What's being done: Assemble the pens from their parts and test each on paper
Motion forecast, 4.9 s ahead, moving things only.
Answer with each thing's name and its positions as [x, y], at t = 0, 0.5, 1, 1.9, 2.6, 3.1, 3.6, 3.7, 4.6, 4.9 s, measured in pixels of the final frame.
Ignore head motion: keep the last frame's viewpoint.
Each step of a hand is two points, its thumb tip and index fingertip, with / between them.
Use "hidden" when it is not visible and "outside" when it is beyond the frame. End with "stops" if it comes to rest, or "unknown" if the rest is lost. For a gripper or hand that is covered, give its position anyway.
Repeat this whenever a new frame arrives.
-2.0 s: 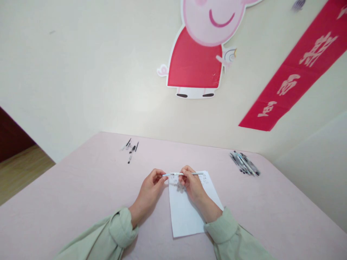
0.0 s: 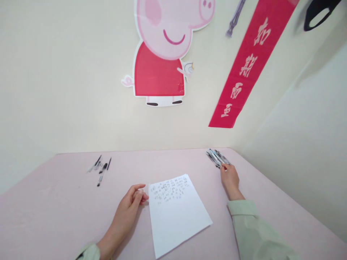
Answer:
clear pen barrel with black grip: [102, 174] [102, 174] [102, 174] [99, 175] [157, 192] [156, 193] [155, 195] [154, 197] [144, 204] [142, 195]
black ink refill: [109, 164] [109, 164] [109, 164] [109, 164] [109, 164] [114, 165] [131, 172] [137, 174] [157, 185] [162, 179]
left hand: [143, 189]/[145, 187] [144, 190]/[147, 190] [146, 192]/[149, 195] [99, 184]/[95, 186] [146, 201]/[146, 203] [115, 172]/[113, 172] [127, 179]/[128, 179] [137, 184]/[138, 183] [152, 193]/[152, 199] [149, 192]/[149, 192]
right hand: [222, 166]/[220, 165] [220, 165]/[219, 166] [191, 169]/[189, 169] [151, 203]/[149, 208] [152, 191]/[151, 193] [152, 191]/[153, 199] [150, 192]/[152, 190] [149, 194]/[152, 192] [162, 181]/[159, 181] [168, 175]/[165, 178]

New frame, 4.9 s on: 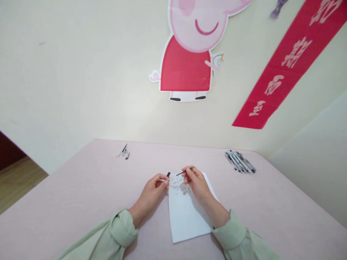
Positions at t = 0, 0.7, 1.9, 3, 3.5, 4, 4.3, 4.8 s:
clear pen barrel with black grip: [162, 183] [162, 184] [165, 188] [170, 190] [169, 191] [171, 193] [176, 194] [184, 186]
black ink refill: [183, 172] [191, 168] [174, 176] hidden hidden hidden hidden hidden
left hand: [168, 181]/[168, 182] [165, 184]/[169, 180] [172, 186]/[170, 187] [132, 155]/[132, 154] [136, 153]/[139, 155] [153, 177]/[156, 177] [160, 176]/[161, 173] [163, 178]/[162, 177]
right hand: [187, 169]/[183, 171] [194, 165]/[190, 167] [172, 184]/[170, 185] [173, 183]/[175, 187] [172, 183]/[175, 188] [172, 183]/[175, 188] [175, 182]/[175, 183] [178, 185]/[174, 186]

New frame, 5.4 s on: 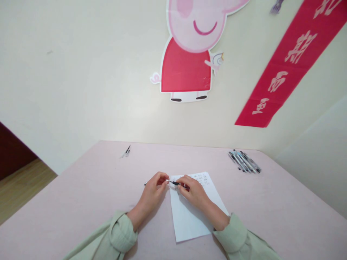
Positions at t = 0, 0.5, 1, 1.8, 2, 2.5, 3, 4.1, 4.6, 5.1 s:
clear pen barrel with black grip: [185, 186] [182, 188] [182, 189] [182, 189] [182, 189] [182, 188] [181, 188] [197, 170] [209, 173] [208, 177]
white sheet of paper with writing: [196, 206] [196, 206] [196, 206] [196, 206] [196, 206] [196, 206] [196, 206] [193, 206] [184, 197] [183, 197]
left hand: [168, 182]/[169, 180] [169, 181]/[168, 178] [170, 181]/[169, 180] [170, 181]/[169, 180] [170, 180]/[169, 180] [170, 179]/[170, 179] [167, 177]/[170, 176] [168, 190]/[174, 191] [160, 183]/[166, 183] [158, 182]/[165, 182]
right hand: [180, 187]/[175, 186] [177, 188]/[176, 186] [177, 186]/[176, 190] [177, 187]/[177, 189] [177, 185]/[177, 191] [177, 186]/[177, 190] [176, 184]/[177, 190] [194, 169]/[192, 164] [197, 168]/[198, 168] [197, 177]/[199, 179]

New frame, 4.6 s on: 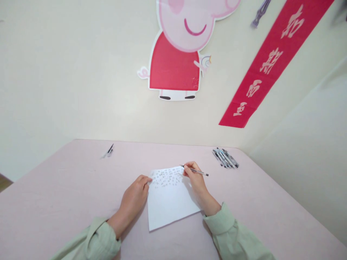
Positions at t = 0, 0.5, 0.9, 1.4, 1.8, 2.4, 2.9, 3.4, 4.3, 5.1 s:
clear pen barrel with black grip: [195, 170] [194, 175] [196, 177] [196, 177] [196, 176] [196, 176] [201, 174] [193, 178] [174, 179] [173, 179]
left hand: [146, 184]/[153, 182] [145, 183]/[151, 182] [145, 183]/[152, 182] [145, 183]/[152, 183] [145, 183]/[152, 182] [145, 183]/[152, 182] [144, 179]/[149, 175] [160, 187]/[160, 183] [161, 194]/[164, 189] [165, 194]/[167, 192]
right hand: [185, 166]/[185, 167] [184, 175]/[186, 177] [187, 176]/[188, 179] [187, 177]/[188, 180] [187, 177]/[188, 180] [187, 177]/[189, 180] [190, 171]/[192, 175] [185, 173]/[183, 170] [177, 177]/[179, 176] [173, 186]/[167, 182]

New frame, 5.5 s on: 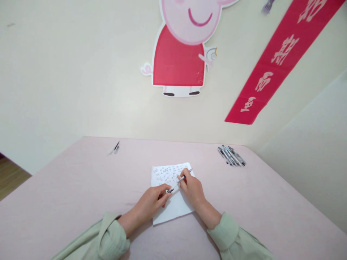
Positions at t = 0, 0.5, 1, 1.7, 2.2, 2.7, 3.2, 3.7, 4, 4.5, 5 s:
clear pen barrel with black grip: [181, 178] [178, 184] [200, 170] [184, 178] [178, 177] [177, 179] [169, 175] [190, 160] [233, 156] [232, 156] hidden
clear pen cap with black clip: [169, 191] [169, 190] [163, 185] [165, 188] [162, 183] [161, 183] [155, 177] [180, 154] hidden hidden hidden
left hand: [170, 194]/[173, 194] [169, 193]/[171, 195] [161, 189]/[166, 183] [167, 190]/[166, 190] [165, 185]/[167, 185] [164, 185]/[166, 186] [162, 179]/[160, 179] [158, 175]/[155, 168] [160, 177]/[160, 173] [161, 178]/[161, 174] [161, 179]/[163, 178]
right hand: [179, 179]/[179, 180] [175, 184]/[176, 185] [191, 167]/[183, 168] [174, 179]/[177, 182] [185, 170]/[185, 173] [184, 172]/[182, 177] [178, 175]/[175, 176] [199, 167]/[194, 164] [234, 163]/[233, 162] [235, 162]/[233, 161] [187, 173]/[182, 171]

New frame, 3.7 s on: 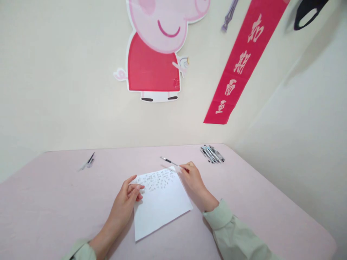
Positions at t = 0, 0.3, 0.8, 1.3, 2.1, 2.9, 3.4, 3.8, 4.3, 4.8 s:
clear pen barrel with black grip: [175, 164] [214, 155] [213, 155] hidden hidden hidden hidden hidden hidden hidden
black ink refill: [91, 158] [91, 158] [91, 158] [91, 158] [94, 159] [114, 186] [114, 186] [114, 186] [114, 186] [112, 180]
clear pen barrel: [83, 167] [83, 167] [83, 167] [83, 167] hidden [101, 197] [100, 198] [97, 198] [94, 199] [90, 201]
clear pen cap with dark clip: [91, 163] [91, 163] [91, 163] [91, 163] hidden [102, 199] stops
left hand: [139, 185]/[137, 177] [142, 187]/[143, 182] [143, 187]/[144, 184] [143, 189]/[146, 188] [90, 166]/[97, 161] [97, 199]/[102, 190] [89, 203]/[98, 196] [100, 201]/[101, 199] [99, 201]/[101, 199] [96, 197]/[99, 197]
right hand: [183, 169]/[179, 168] [215, 162]/[214, 160] [216, 160]/[214, 160] [171, 178]/[167, 176] [158, 193]/[151, 188] stops

